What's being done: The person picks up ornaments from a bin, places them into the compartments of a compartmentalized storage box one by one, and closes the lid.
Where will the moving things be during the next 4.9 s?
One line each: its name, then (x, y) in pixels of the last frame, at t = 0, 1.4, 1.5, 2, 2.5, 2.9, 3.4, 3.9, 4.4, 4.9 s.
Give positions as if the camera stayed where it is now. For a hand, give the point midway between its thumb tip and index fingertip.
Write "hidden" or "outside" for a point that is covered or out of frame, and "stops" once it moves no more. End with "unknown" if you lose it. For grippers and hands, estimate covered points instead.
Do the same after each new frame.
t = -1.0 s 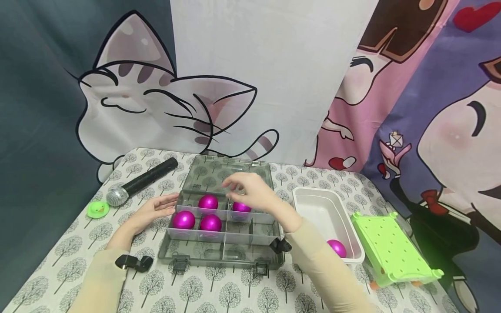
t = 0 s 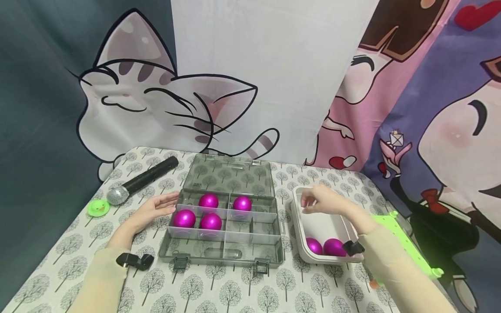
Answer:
magenta ball ornament: (313, 247) (313, 246) (312, 246) (312, 246) (312, 245) (312, 241) (313, 226) (309, 200) (282, 192) (252, 200)
right hand: (304, 211) (311, 248) (312, 249) (313, 251) (313, 252) (313, 245) (311, 228) (307, 200) (280, 192) (249, 200)

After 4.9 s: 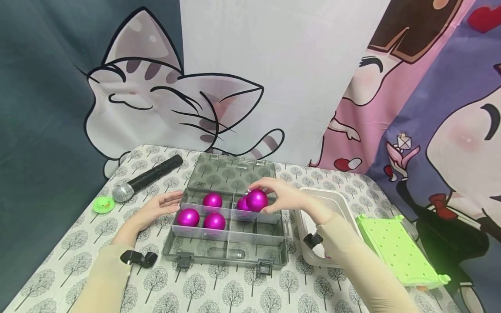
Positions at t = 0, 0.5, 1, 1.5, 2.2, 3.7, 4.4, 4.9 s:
magenta ball ornament: (257, 201) (246, 215) (246, 220) (246, 222) stops
right hand: (254, 200) (243, 215) (242, 222) (241, 224) (245, 211) (322, 221) (330, 248) (334, 256)

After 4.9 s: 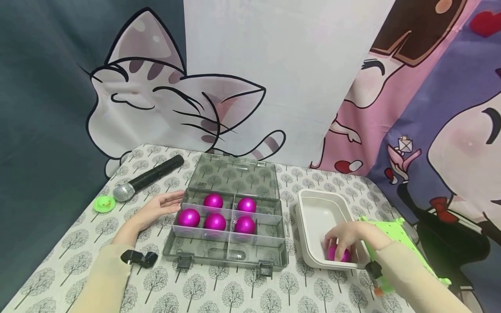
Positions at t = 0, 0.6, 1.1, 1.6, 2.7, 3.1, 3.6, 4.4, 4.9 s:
magenta ball ornament: (339, 253) (339, 252) (335, 231) (316, 201) (276, 211) (271, 220) (269, 224) (267, 228) (267, 229)
right hand: (334, 258) (336, 257) (330, 234) (310, 204) (270, 216) (267, 225) (266, 229) (265, 229) (268, 209)

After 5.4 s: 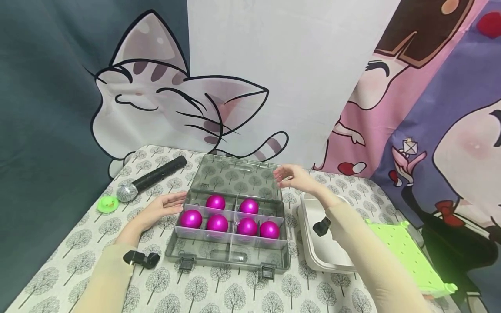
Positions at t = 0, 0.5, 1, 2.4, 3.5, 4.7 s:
translucent gray compartment box with hinged lid: (233, 213) (233, 213) (233, 213) (232, 213) (233, 207) (235, 201)
right hand: (275, 181) (281, 173) (279, 177) (278, 189) (281, 181) (289, 176)

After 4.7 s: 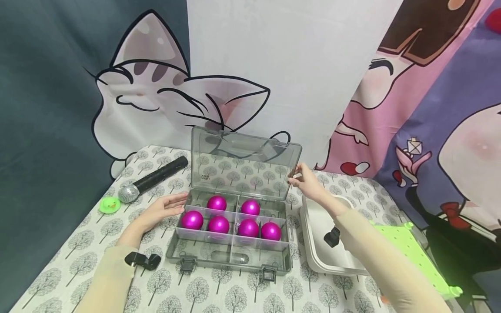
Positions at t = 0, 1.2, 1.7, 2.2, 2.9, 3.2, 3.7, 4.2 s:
translucent gray compartment box with hinged lid: (236, 203) (236, 206) (235, 213) (234, 221) (233, 226) stops
left hand: (183, 202) (183, 165) (180, 173) (178, 184) (179, 198) (178, 203) (179, 208) (179, 213)
right hand: (291, 176) (297, 182) (297, 188) (297, 198) (292, 213) (290, 214) (286, 219) (284, 225)

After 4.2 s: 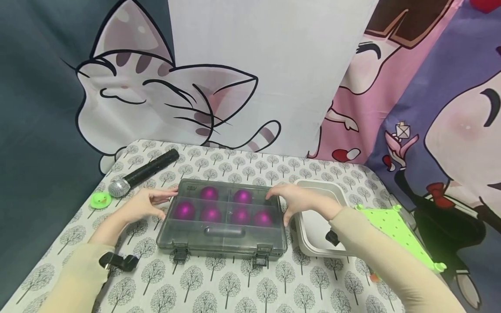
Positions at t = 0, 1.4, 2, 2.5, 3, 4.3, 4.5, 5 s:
left hand: (170, 206) (169, 228) (169, 245) (170, 246) (170, 244) (173, 243) (178, 237) (211, 223)
right hand: (275, 214) (188, 233) (179, 246) (179, 251) (178, 247) (180, 244) (183, 241) (224, 226)

